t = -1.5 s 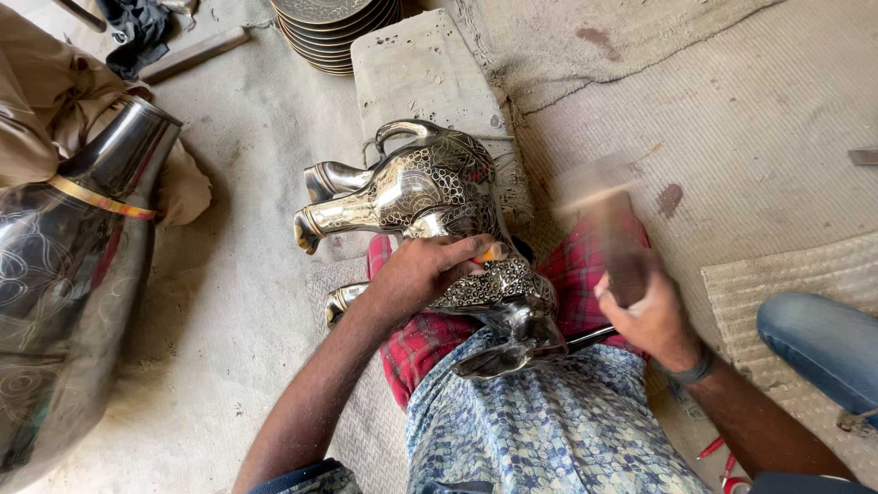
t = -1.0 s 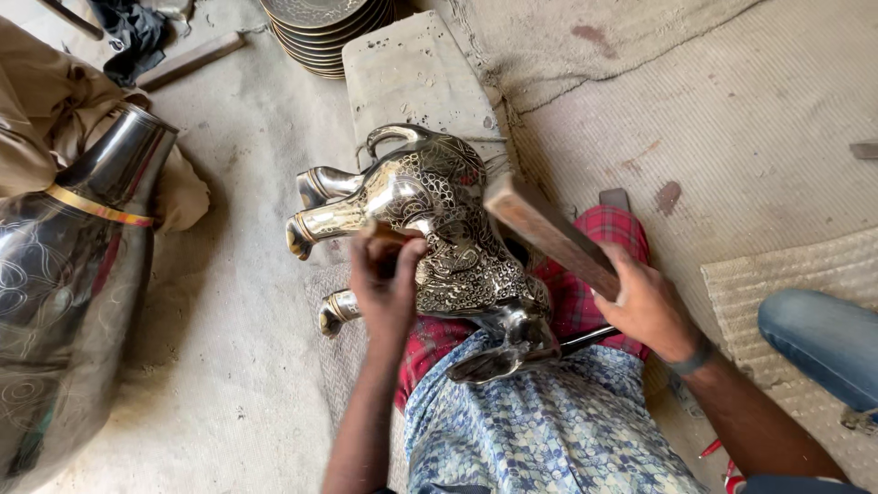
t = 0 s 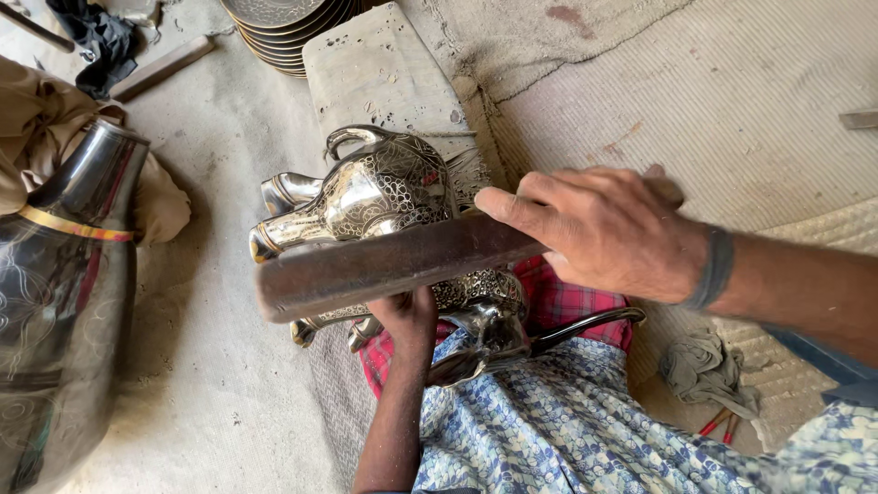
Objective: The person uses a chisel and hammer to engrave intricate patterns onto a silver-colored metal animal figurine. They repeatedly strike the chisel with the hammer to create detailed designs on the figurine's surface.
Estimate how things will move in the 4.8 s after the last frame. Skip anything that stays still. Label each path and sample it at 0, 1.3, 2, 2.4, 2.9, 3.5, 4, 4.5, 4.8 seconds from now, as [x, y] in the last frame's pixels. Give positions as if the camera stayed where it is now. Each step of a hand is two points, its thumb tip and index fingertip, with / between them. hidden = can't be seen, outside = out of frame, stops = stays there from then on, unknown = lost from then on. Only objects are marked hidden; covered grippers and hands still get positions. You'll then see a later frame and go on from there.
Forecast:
wooden bar mallet: [460, 247] [543, 211] [548, 163] [560, 182] [538, 230] [529, 249] [544, 248] [576, 267] [559, 268]
small orange-handled chisel: hidden [436, 240] [455, 225] [468, 226] [488, 238] [495, 258] [494, 267] [496, 269] [493, 276]
left hand: [418, 263]/[412, 266] [451, 250]/[439, 236] [461, 246]/[454, 212] [466, 252]/[463, 221] [479, 257]/[490, 227] [481, 273]/[500, 247] [480, 284]/[505, 259] [480, 277]/[505, 260] [477, 290]/[498, 270]
right hand: [525, 219]/[459, 188] [587, 214]/[557, 174] [578, 245]/[576, 190] [570, 258]/[578, 230] [574, 283]/[579, 238] [544, 293]/[558, 254] [532, 294]/[547, 269] [536, 297]/[551, 283] [544, 292]/[563, 274]

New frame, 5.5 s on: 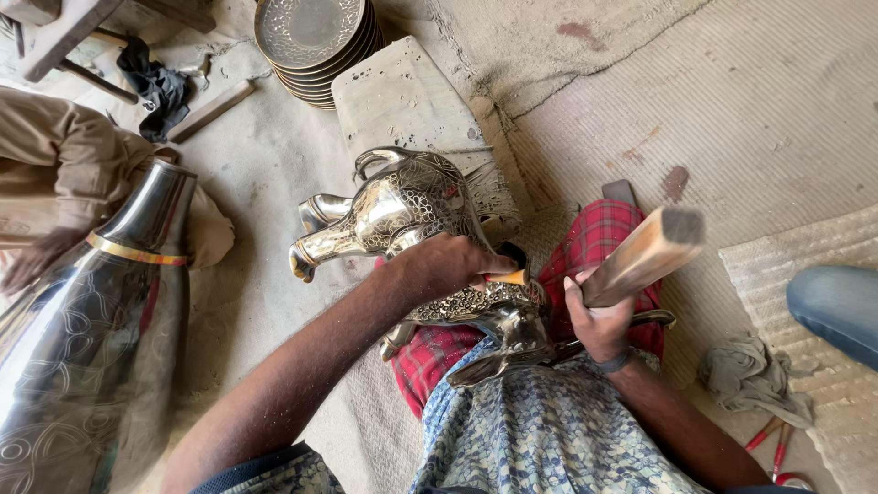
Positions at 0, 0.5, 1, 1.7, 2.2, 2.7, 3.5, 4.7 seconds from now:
engraved silver animal figurine: [439, 240] [439, 240] [439, 240] [439, 240] [431, 241] [447, 249] [441, 260] [447, 263]
wooden bar mallet: [637, 261] [599, 285] [534, 284] [589, 275] [528, 267] [628, 274] [605, 304] [570, 195]
small orange-handled chisel: [505, 277] [506, 285] [482, 283] [485, 283] [300, 303] [321, 289] [317, 300] [439, 222]
left hand: [489, 284]/[514, 267] [480, 289]/[511, 278] [476, 295]/[482, 285] [477, 280]/[505, 276] [327, 303]/[303, 287] [330, 294]/[312, 286] [326, 302]/[311, 294] [454, 233]/[433, 203]
right hand: [571, 282]/[588, 273] [564, 291]/[575, 279] [551, 300]/[560, 277] [548, 290]/[560, 275] [565, 312]/[569, 260] [640, 334]/[657, 279] [635, 336]/[642, 298] [579, 279]/[589, 215]

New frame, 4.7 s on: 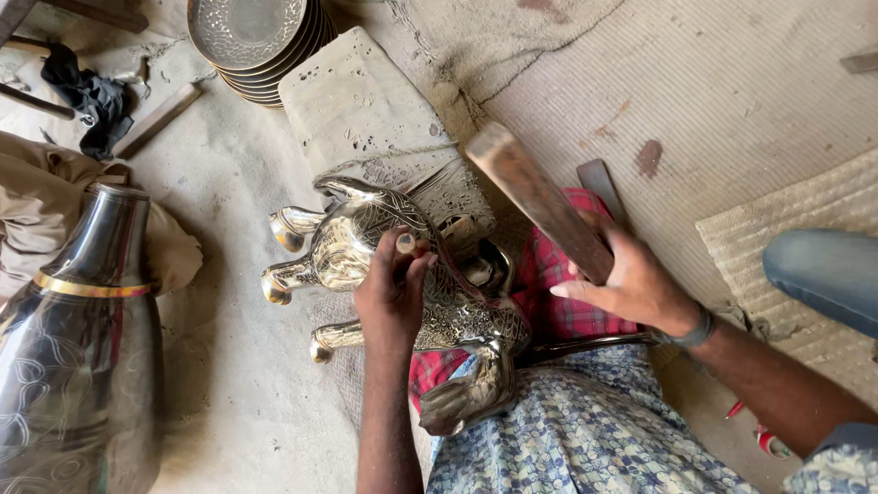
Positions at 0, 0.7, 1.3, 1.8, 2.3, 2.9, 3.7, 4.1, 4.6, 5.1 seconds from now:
wooden bar mallet: [543, 203] [533, 199] [525, 207] [555, 210] [496, 180] [512, 121] [568, 109] [502, 173] [570, 197] [492, 257]
small orange-handled chisel: [410, 247] [419, 243] [419, 243] [422, 246] [419, 240] [426, 236] [428, 236] [426, 237] [327, 257] [382, 296]
left hand: [427, 256]/[401, 228] [428, 256]/[408, 226] [430, 257]/[410, 221] [434, 258]/[413, 220] [432, 259]/[417, 225] [437, 259]/[419, 232] [437, 260]/[419, 219] [441, 254]/[422, 217] [368, 262]/[332, 240] [408, 284]/[376, 270]
right hand: [560, 290]/[564, 221] [573, 198]/[547, 157] [573, 214]/[553, 176] [580, 213]/[550, 174] [545, 210]/[535, 155] [522, 187]/[525, 183] [530, 195]/[536, 172] [546, 219]/[538, 160] [558, 255]/[572, 231] [564, 245]/[553, 219]

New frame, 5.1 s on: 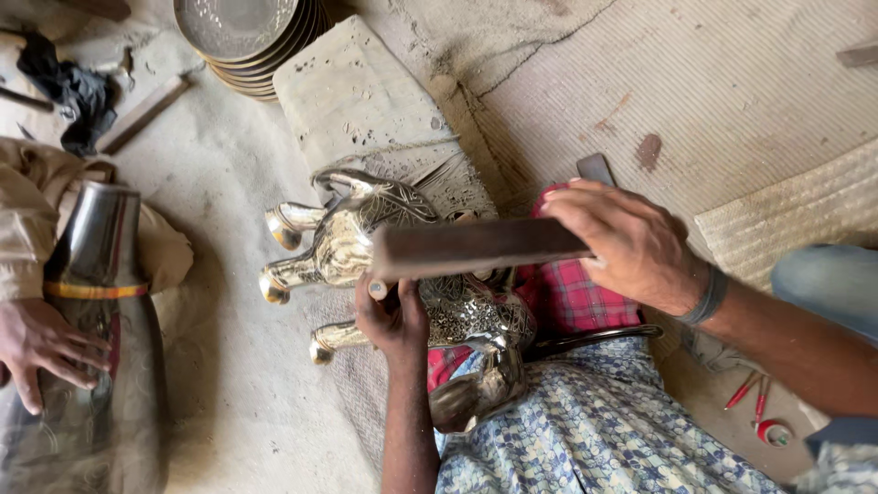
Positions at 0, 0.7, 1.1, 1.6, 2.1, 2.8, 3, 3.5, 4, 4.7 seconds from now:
wooden bar mallet: [494, 247] [480, 223] [362, 234] [394, 241] [487, 236] [535, 200] [431, 181] [401, 220] [492, 213] [408, 244]
small orange-handled chisel: [381, 287] hidden hidden hidden hidden [387, 265] [388, 265] [388, 265] hidden hidden
left hand: [408, 275]/[375, 261] [410, 266]/[380, 254] [411, 264]/[379, 255] [407, 267]/[386, 258] [415, 268]/[401, 258] [411, 262]/[375, 249] [418, 264]/[376, 250] [414, 262]/[379, 249] [415, 260]/[395, 252] [417, 255]/[407, 251]
right hand: [565, 234]/[556, 208] [502, 202]/[449, 182] [492, 230]/[451, 170] [541, 219]/[478, 172] [556, 202]/[506, 190] [596, 215]/[543, 157] [523, 218]/[490, 153] [531, 205]/[463, 159] [545, 185]/[485, 161] [508, 221]/[431, 182]

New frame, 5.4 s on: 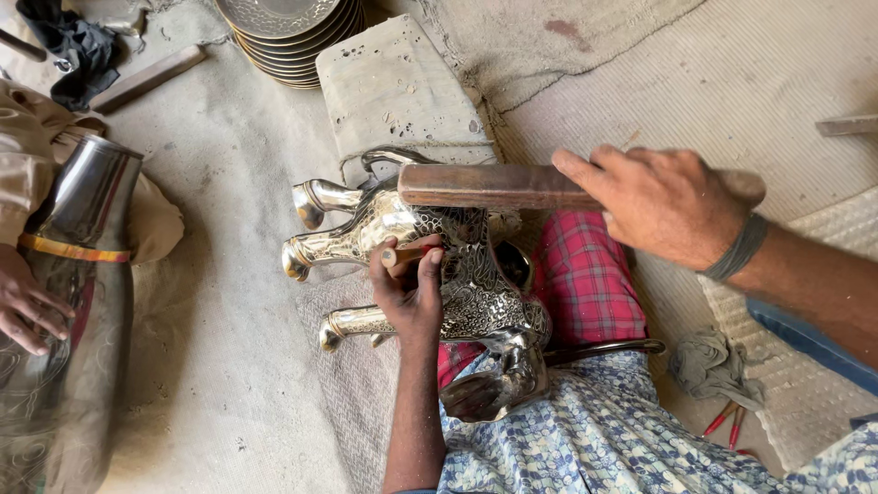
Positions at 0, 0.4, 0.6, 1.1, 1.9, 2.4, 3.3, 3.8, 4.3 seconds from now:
wooden bar mallet: [562, 188] [512, 194] [459, 210] [406, 221] [511, 196] [562, 235] [542, 219] [619, 185] [593, 183]
small orange-handled chisel: [403, 255] [400, 269] hidden hidden [380, 260] [468, 213] [499, 233] stops
left hand: [435, 253]/[397, 239] [432, 251]/[394, 240] [433, 252]/[390, 237] [431, 250]/[412, 240] [411, 258]/[370, 243] [479, 238]/[459, 191] [495, 256]/[497, 217] stops
right hand: [609, 203]/[562, 147] [570, 186]/[488, 149] [567, 197]/[471, 150] [550, 224]/[474, 144] [596, 229]/[570, 173] [564, 302]/[571, 262] [577, 266]/[583, 221] [584, 264]/[593, 243] [581, 267]/[589, 238]

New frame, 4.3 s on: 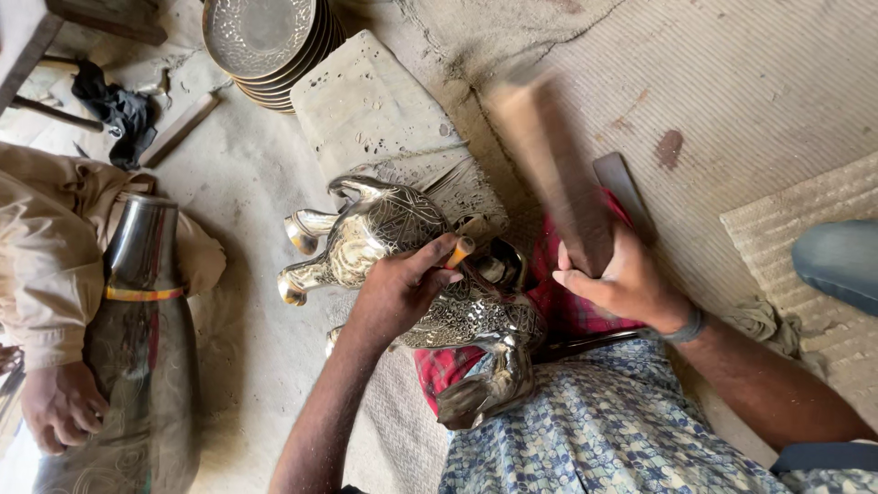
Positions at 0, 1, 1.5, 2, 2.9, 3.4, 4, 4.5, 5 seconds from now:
wooden bar mallet: [560, 178] [531, 245] [524, 251] [531, 209] [530, 227] [519, 262] [525, 257] [511, 221] [511, 185]
small orange-handled chisel: [458, 254] [461, 257] [453, 257] [447, 263] [449, 264] [446, 280] [409, 241] [442, 237] [446, 238]
left hand: [460, 279]/[455, 237] [461, 282]/[461, 247] [455, 280]/[450, 241] [450, 285]/[446, 245] [450, 288]/[451, 255] [451, 291]/[453, 259] [433, 263]/[417, 227] [454, 259]/[449, 222] [450, 264]/[441, 237]
right hand: [561, 271]/[566, 238] [576, 291]/[581, 236] [578, 296]/[574, 241] [577, 272]/[570, 223] [591, 292]/[585, 240] [580, 289]/[576, 251] [577, 298]/[570, 243] [571, 267]/[566, 213] [561, 244]/[546, 198]

